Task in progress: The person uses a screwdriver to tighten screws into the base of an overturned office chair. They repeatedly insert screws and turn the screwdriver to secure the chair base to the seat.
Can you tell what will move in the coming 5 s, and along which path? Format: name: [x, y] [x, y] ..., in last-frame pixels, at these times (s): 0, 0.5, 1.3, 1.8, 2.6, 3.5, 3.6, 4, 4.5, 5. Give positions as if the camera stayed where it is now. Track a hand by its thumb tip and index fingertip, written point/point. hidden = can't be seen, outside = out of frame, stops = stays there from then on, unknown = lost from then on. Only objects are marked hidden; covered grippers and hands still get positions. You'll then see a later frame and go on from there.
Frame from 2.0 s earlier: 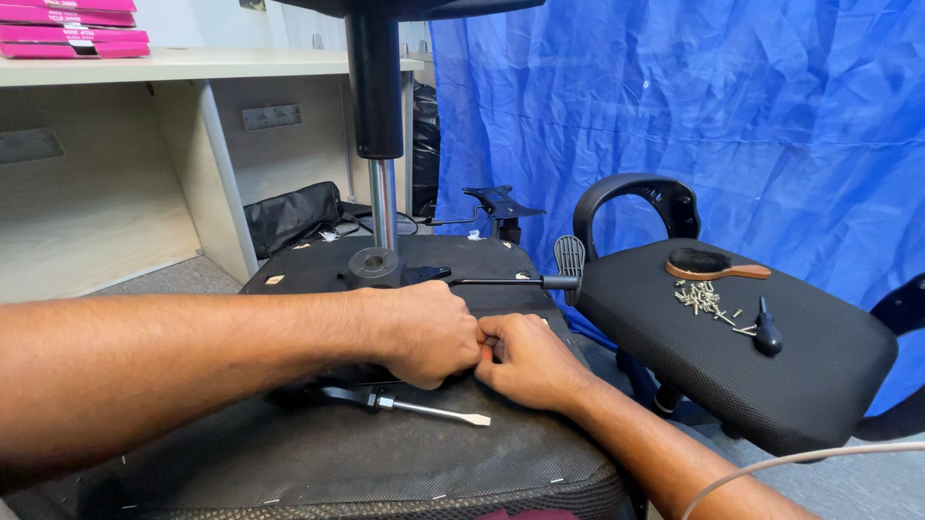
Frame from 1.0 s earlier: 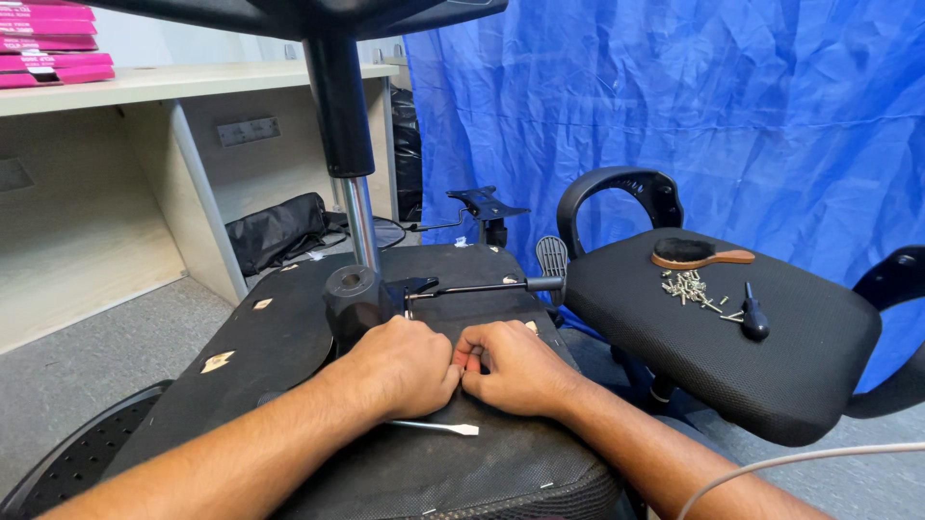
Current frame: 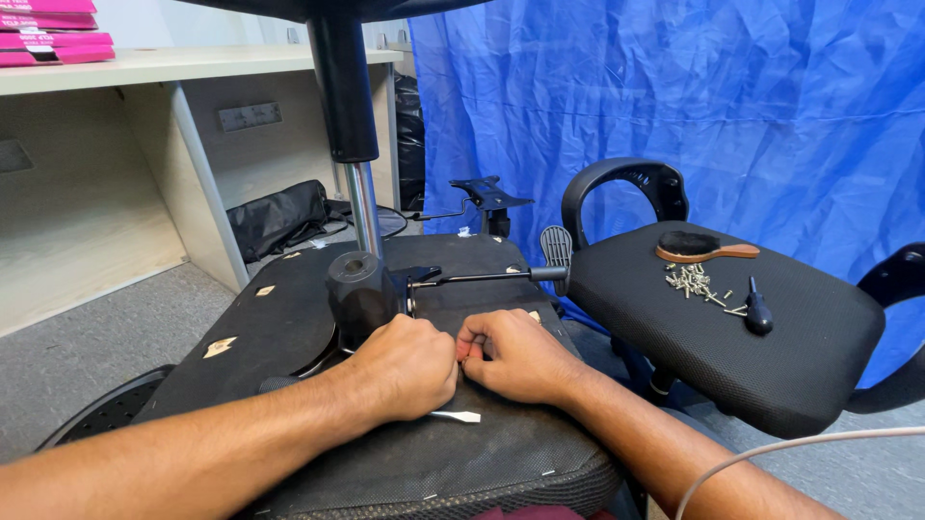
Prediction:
left hand: [446, 365]/[427, 373] [468, 347]/[429, 374] [466, 407]/[422, 323] [465, 405]/[429, 328] [476, 406]/[421, 314] [419, 334]/[337, 244] [406, 335]/[355, 274] [401, 320]/[361, 275] [407, 316]/[359, 281] [406, 313]/[360, 278]
right hand: [471, 361]/[470, 358] [460, 369]/[461, 352] [441, 369]/[459, 364] [439, 377]/[463, 362] [452, 361]/[449, 355] [437, 371]/[463, 364] [438, 370]/[464, 365] [439, 367]/[461, 360] [446, 370]/[459, 358] [451, 371]/[461, 359]

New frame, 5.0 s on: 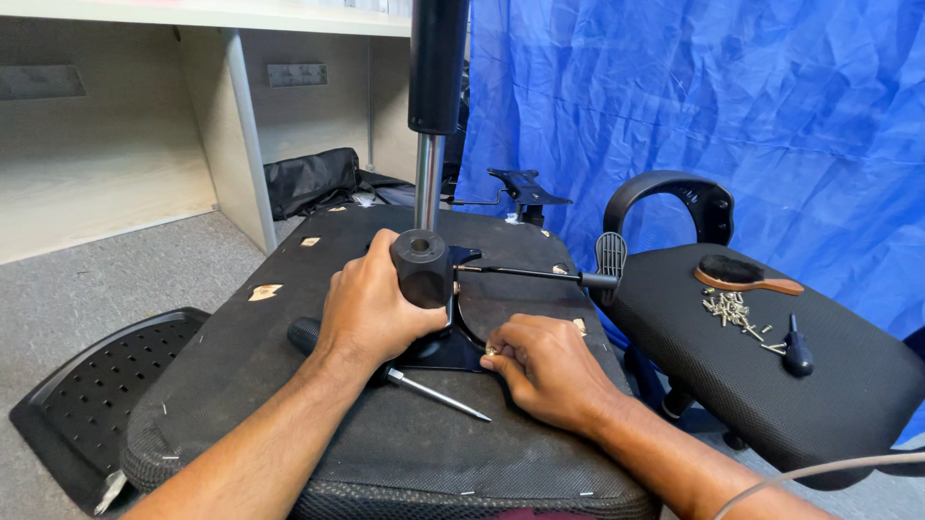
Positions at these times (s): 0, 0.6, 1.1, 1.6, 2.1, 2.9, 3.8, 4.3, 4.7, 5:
right hand: [486, 365]/[497, 354] [492, 355]/[483, 346] [492, 367]/[481, 357] [483, 358]/[492, 350] [480, 356]/[496, 352] [481, 362]/[508, 356] [485, 363]/[518, 367] [482, 377]/[498, 365] [477, 371]/[515, 367] [471, 375]/[513, 372]

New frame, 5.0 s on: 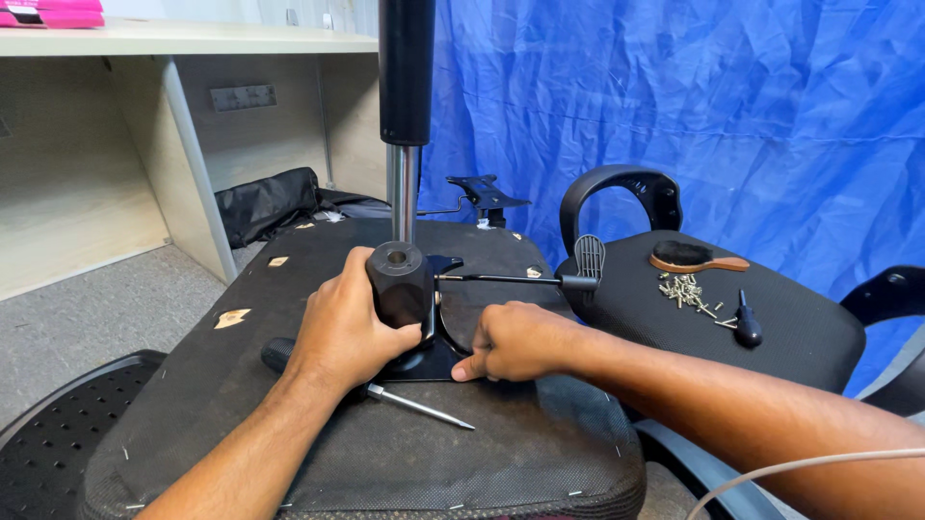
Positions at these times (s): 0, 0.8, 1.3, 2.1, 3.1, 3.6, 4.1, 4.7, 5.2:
black-handled screwdriver: [373, 390] [380, 389] [454, 348] [495, 264] [521, 287] [501, 283] stops
left hand: [421, 320]/[384, 262] [372, 392]/[346, 336] [450, 360]/[450, 336] [479, 367]/[472, 364] [467, 373]/[458, 374] [466, 374]/[460, 364] [467, 375]/[463, 370] stops
right hand: [457, 379]/[498, 371] [452, 365]/[490, 367] [451, 367]/[474, 346] [564, 257]/[546, 252] [519, 235]/[520, 236] [485, 234]/[492, 184] [476, 210]/[497, 149] [483, 229]/[534, 155] [496, 241]/[496, 157]

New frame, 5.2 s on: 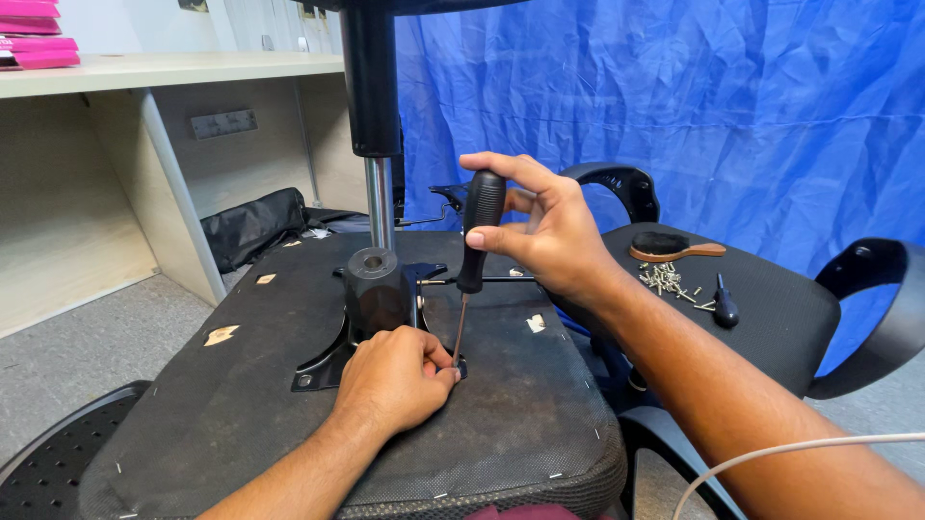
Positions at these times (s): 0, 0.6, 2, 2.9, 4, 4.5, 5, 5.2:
black-handled screwdriver: [471, 274] [459, 275] [455, 270] [463, 267] [459, 267] [452, 272] [466, 277] [473, 276]
left hand: [453, 378]/[446, 374] [453, 378]/[446, 370] [351, 330]/[354, 297] [356, 330]/[360, 297] [344, 355]/[357, 310] [301, 293]/[307, 272] [443, 382]/[440, 356] [444, 382]/[447, 366]
right hand: [469, 242]/[463, 164] [443, 221]/[441, 167] [456, 212]/[429, 159] [475, 210]/[453, 157] [453, 218]/[433, 168] [445, 222]/[427, 172] [474, 230]/[454, 172] [473, 237]/[460, 177]

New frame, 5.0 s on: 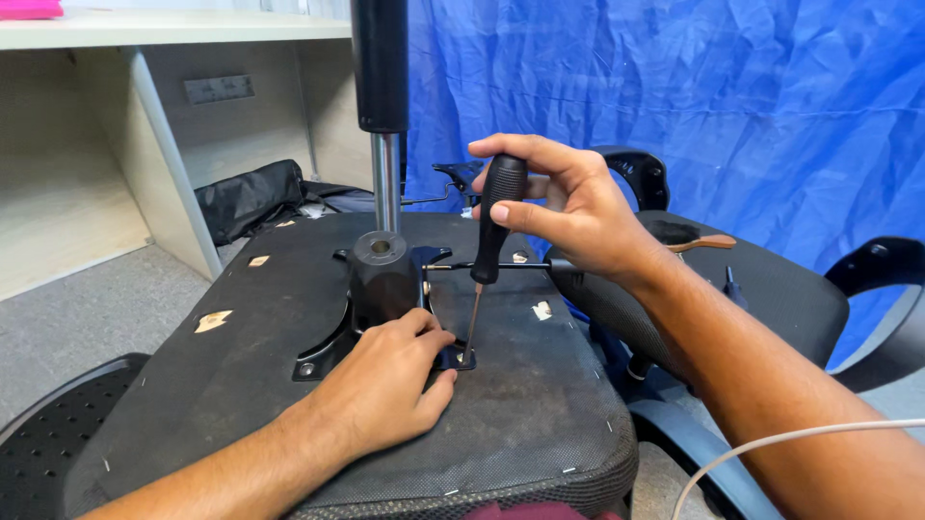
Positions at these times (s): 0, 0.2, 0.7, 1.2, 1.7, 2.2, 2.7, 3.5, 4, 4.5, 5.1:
black-handled screwdriver: [486, 266] [493, 265] [508, 270] [507, 268] [501, 257] [502, 262] [493, 270] [487, 275] [485, 273] [475, 277] [477, 277]
left hand: [454, 375]/[452, 347] [456, 374]/[458, 357] [462, 374]/[464, 358] [459, 377]/[463, 359] [459, 379]/[453, 358] [457, 380]/[453, 355] [457, 380]/[450, 358] [457, 380]/[453, 360] [462, 369]/[449, 365] stops
right hand: [496, 215]/[477, 150] [495, 223]/[483, 156] [512, 221]/[504, 156] [516, 222]/[504, 160] [528, 208]/[520, 139] [533, 218]/[514, 153] [499, 224]/[494, 157] [485, 239]/[479, 162] [492, 215]/[481, 158] [466, 200]/[452, 155] [462, 223]/[455, 163]

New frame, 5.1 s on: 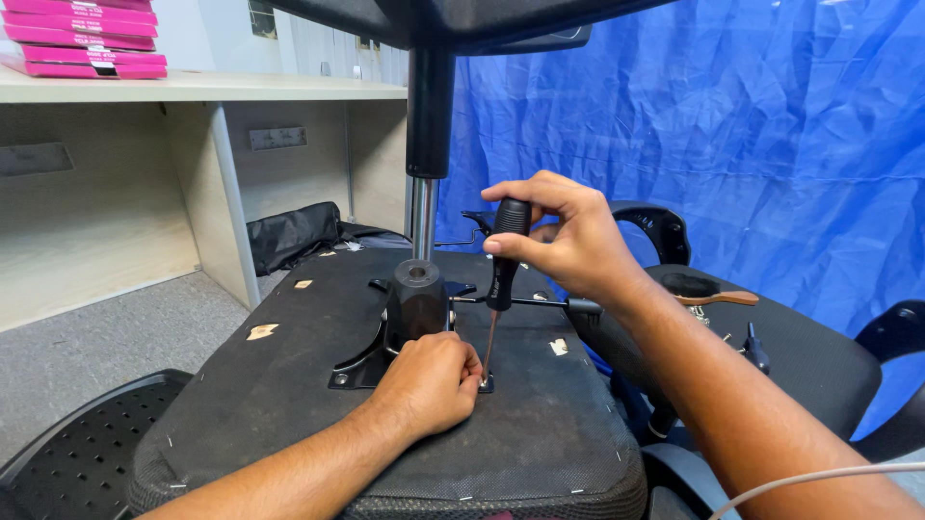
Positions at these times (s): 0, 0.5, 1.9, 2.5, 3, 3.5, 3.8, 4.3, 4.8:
black-handled screwdriver: [500, 293] [498, 295] [509, 292] [516, 291] stops
right hand: [491, 247]/[488, 199] [502, 246]/[484, 193] [515, 248]/[518, 189] [519, 242]/[534, 194] [548, 229]/[527, 193] [557, 233]/[538, 193] [527, 243]/[528, 200] [528, 254]/[533, 195] [520, 251]/[536, 191]

